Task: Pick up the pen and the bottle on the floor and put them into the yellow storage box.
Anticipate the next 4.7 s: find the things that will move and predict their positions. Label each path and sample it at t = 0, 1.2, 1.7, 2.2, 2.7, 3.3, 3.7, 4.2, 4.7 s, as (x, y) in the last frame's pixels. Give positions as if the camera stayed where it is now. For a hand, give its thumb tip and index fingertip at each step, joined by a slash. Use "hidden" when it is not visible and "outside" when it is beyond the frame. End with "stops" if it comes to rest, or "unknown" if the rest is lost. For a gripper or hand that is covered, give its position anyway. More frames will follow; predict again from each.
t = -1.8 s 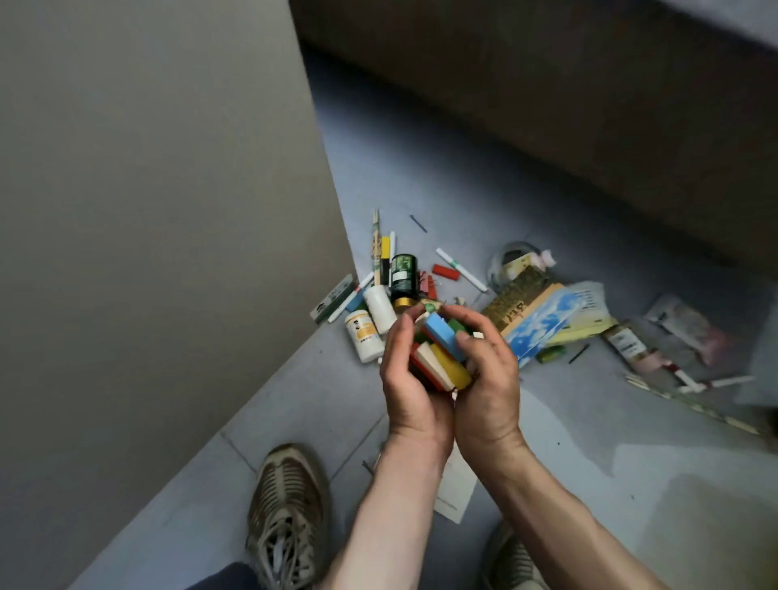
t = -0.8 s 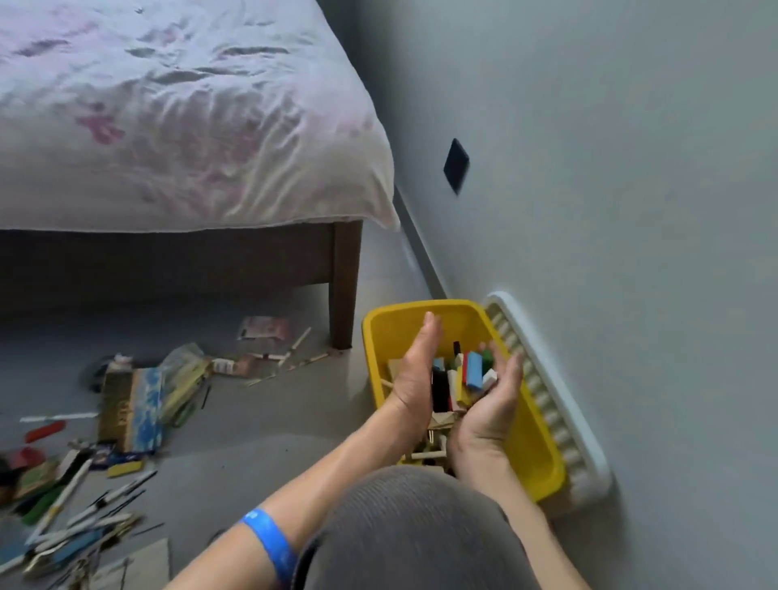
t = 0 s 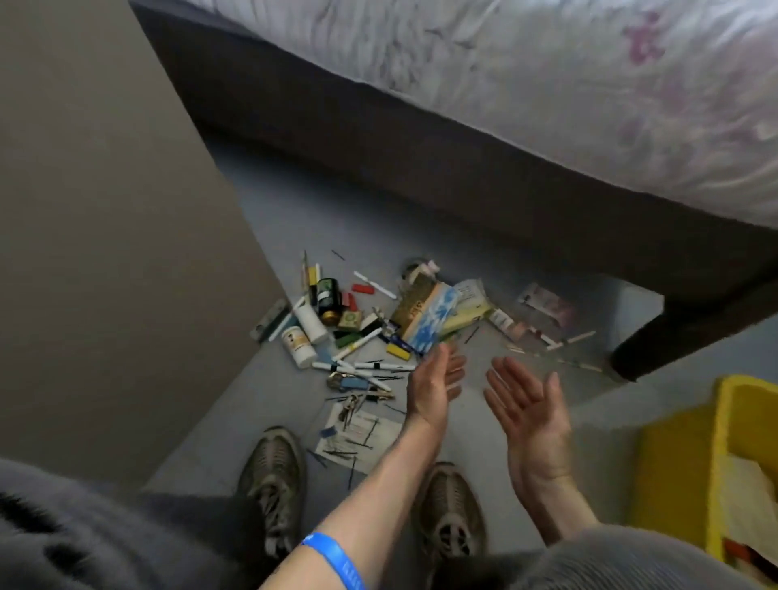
bunch of white marker pens: (362, 369) (380, 370) (343, 372) (318, 386) (321, 361) (318, 334) (309, 320) (292, 317) (299, 327)
white marker with green band: (374, 285) (374, 285) (374, 285) (374, 285) (374, 285) (370, 281) (310, 301) hidden hidden
left hand: (443, 344)/(460, 346) (355, 379)/(364, 363) (350, 351)/(359, 361) (324, 366)/(326, 361) (332, 335)/(333, 342) (324, 309)/(324, 310) (322, 296)/(319, 300) (286, 329)/(286, 304) (297, 331)/(294, 309)
right hand: (550, 371)/(503, 359) (405, 367)/(402, 364) (350, 370)/(346, 372) (376, 362)/(355, 339) (333, 345)/(333, 342) (379, 288)/(379, 285) (318, 311)/(315, 309) (326, 311)/(325, 305) (331, 314)/(311, 290)

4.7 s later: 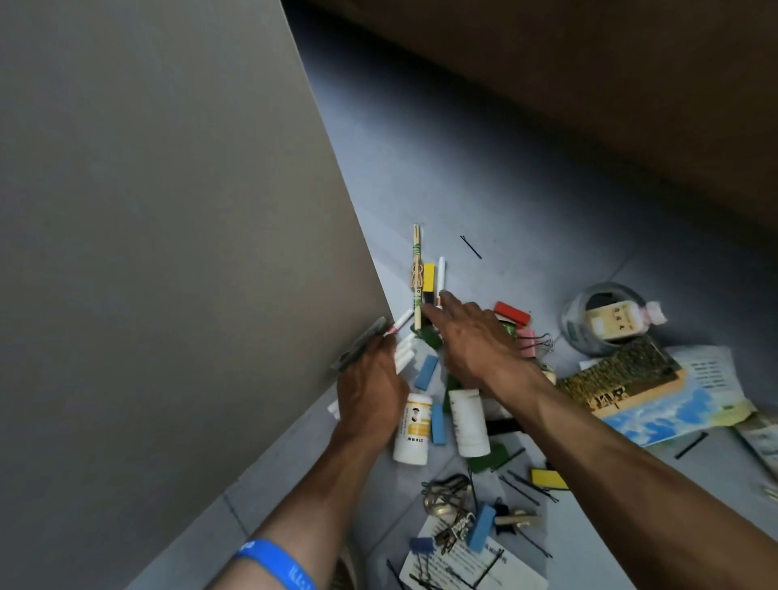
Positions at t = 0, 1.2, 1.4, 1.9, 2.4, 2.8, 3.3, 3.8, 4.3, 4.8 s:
bunch of white marker pens: (399, 359) (506, 453) (638, 489) (629, 502) (618, 494) (643, 518) (567, 523) (500, 496) (628, 501) hidden
white marker with red band: outside outside outside outside outside (761, 507) (572, 497) (572, 497) (684, 470) hidden
white marker with red band: outside outside outside outside outside outside outside (635, 506) outside hidden
left hand: (396, 371)/(397, 332) (615, 540)/(592, 500) outside/(753, 581) outside/(758, 545) (769, 550)/(742, 528) outside outside (585, 517)/(578, 513) outside unknown
right hand: (450, 351)/(425, 304) (610, 566)/(620, 521) outside/(699, 542) outside outside outside outside (652, 553)/(676, 526) outside unknown

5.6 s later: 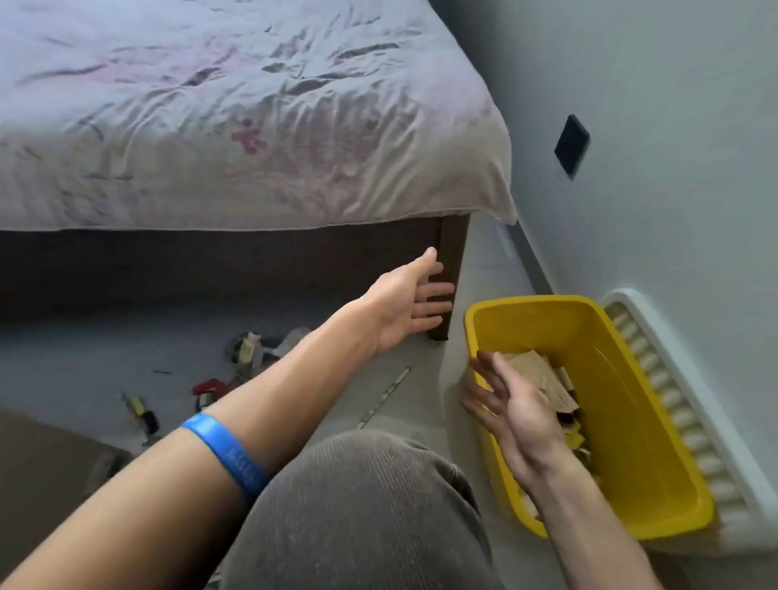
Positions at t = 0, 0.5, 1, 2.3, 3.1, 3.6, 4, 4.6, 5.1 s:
bunch of white marker pens: (505, 371) (528, 415) stops
wrapped chopsticks: (384, 397) (384, 397) (366, 405) (412, 356) hidden hidden hidden hidden hidden
pink and white packet: (364, 315) (364, 315) (364, 315) (364, 315) (364, 315) (358, 318) (340, 345) (331, 365) (322, 362)
landscape picture cards: (269, 383) (269, 383) (269, 383) (269, 383) (269, 383) (265, 377) (265, 378) (255, 378) (242, 367)
left hand: (422, 258)/(432, 276) (320, 335)/(337, 342) (314, 370)/(325, 376) (333, 363)/(342, 366) (348, 340)/(338, 320) (314, 369)/(312, 347) (311, 387)/(310, 357) (281, 405)/(251, 369) (237, 388)/(233, 387)
right hand: (486, 355)/(474, 352) (376, 361)/(369, 363) (383, 402)/(381, 400) (406, 352)/(398, 348) (373, 357)/(377, 331) (352, 343)/(357, 319) (337, 355)/(340, 349) (329, 377)/(328, 365) (319, 376)/(318, 364)

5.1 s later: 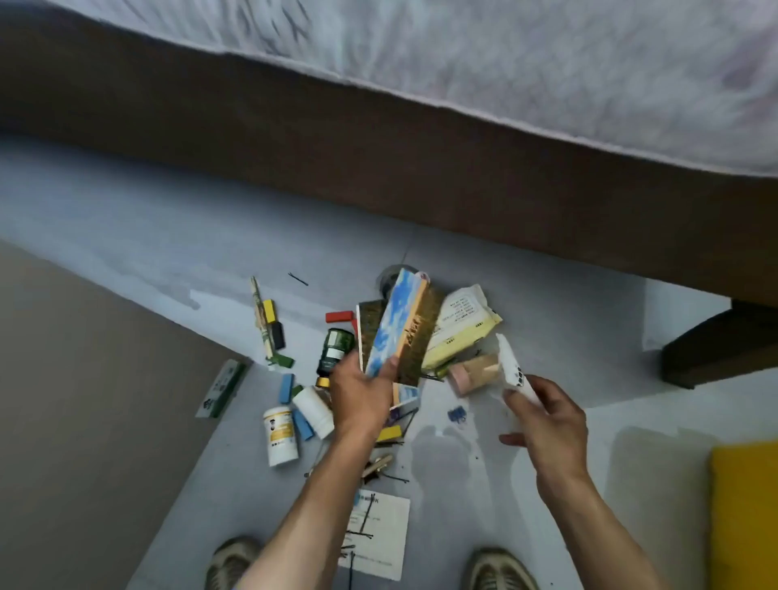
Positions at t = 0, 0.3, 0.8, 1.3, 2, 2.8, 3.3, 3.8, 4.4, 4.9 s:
pink and white packet: (517, 373) (594, 411) outside outside hidden hidden hidden hidden hidden hidden
landscape picture cards: (400, 328) (508, 385) (734, 559) outside hidden hidden hidden hidden hidden hidden
toothpick jar with pink lid: (475, 373) (475, 373) (475, 373) (475, 373) (471, 387) (447, 409) stops
yellow wooden block: (389, 433) (389, 433) (389, 433) (389, 433) (389, 433) (389, 433) (389, 433) (388, 473) (419, 466) (366, 471)
blue battery: hidden hidden hidden hidden (390, 403) (390, 403) (390, 403) (390, 403) (406, 418) (419, 431)
left hand: (390, 359)/(385, 356) (516, 421)/(505, 408) outside (679, 448)/(640, 396) (450, 420)/(449, 409) (319, 458)/(327, 457) (328, 451)/(334, 450) (337, 447)/(344, 456) (369, 458)/(365, 457) (370, 446)/(389, 447)
right hand: (507, 391)/(512, 375) (615, 434)/(619, 413) outside (718, 522)/(709, 475) (468, 393)/(476, 372) (358, 470)/(354, 400) (388, 428)/(375, 417) (373, 477)/(387, 465) (408, 446)/(397, 445) (444, 447)/(434, 440)

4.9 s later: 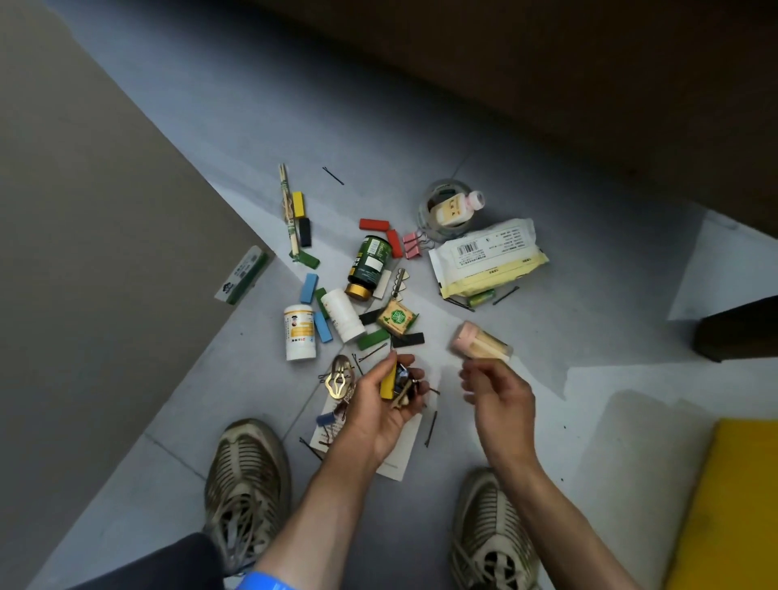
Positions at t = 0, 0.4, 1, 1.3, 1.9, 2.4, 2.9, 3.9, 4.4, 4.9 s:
white plastic bottle: (342, 315) (342, 315) (342, 315) (342, 315) (342, 315) (342, 315) (331, 388) (304, 416) (294, 418) (297, 417)
yellow wooden block: (389, 381) (376, 391) (337, 406) (334, 404) (333, 384) (324, 365) (307, 353) (275, 377) (264, 378) (266, 375)
blue battery: (444, 355) (456, 367) (329, 418) (329, 418) (332, 400) (328, 390) hidden hidden hidden hidden
black wooden block: (407, 339) (407, 339) (407, 339) (407, 339) (401, 342) (340, 385) hidden hidden hidden hidden
blue wooden block: (322, 326) (322, 326) (322, 326) (322, 326) (322, 326) (322, 326) (322, 326) (322, 326) (322, 326) (348, 319)
left hand: (402, 358)/(418, 363) (373, 362)/(395, 365) (338, 380)/(364, 381) (334, 378)/(361, 379) (327, 366)/(355, 362) (322, 351)/(345, 349) (294, 338)/(334, 341) (263, 362)/(306, 361) (254, 363)/(295, 364) (255, 362)/(296, 359)
right hand: (475, 372)/(466, 364) (439, 379)/(444, 374) (421, 407)/(425, 404) (420, 384)/(423, 386) (410, 351)/(408, 339) (340, 329)/(353, 311) (350, 349)/(350, 326) (320, 296)/(327, 313) (323, 301)/(340, 300) (311, 323)/(331, 326)

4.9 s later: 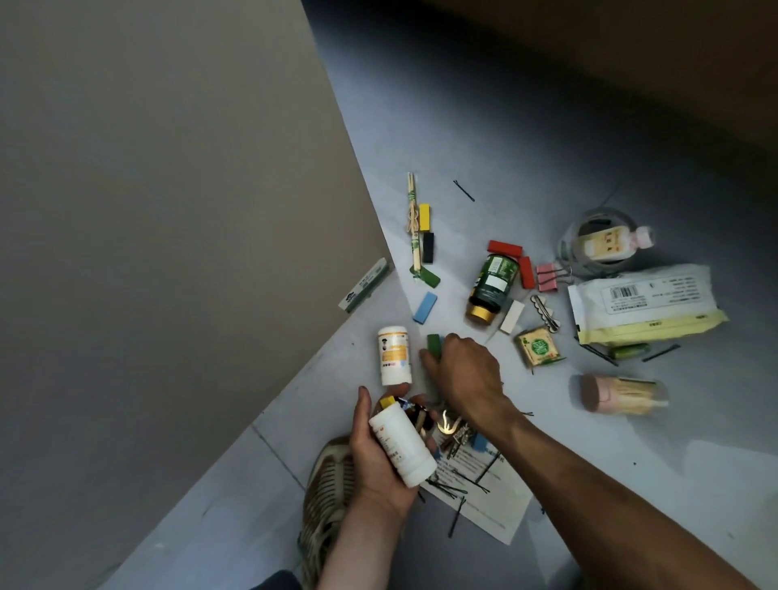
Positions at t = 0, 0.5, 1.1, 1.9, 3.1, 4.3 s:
white plastic bottle: (402, 445) (466, 414) hidden hidden hidden hidden
white and yellow wipes pack: (646, 304) (646, 304) (646, 304) (646, 304) (657, 355) hidden
toothpick jar with pink lid: (621, 394) (621, 394) (621, 394) (621, 394) (603, 376) hidden
yellow wooden block: (388, 401) (703, 576) hidden hidden hidden hidden
blue wooden block: (481, 356) (549, 362) hidden hidden hidden hidden
left hand: (377, 384)/(416, 387) (453, 348)/(498, 357) unknown
right hand: (427, 346)/(445, 352) (557, 363)/(561, 385) unknown

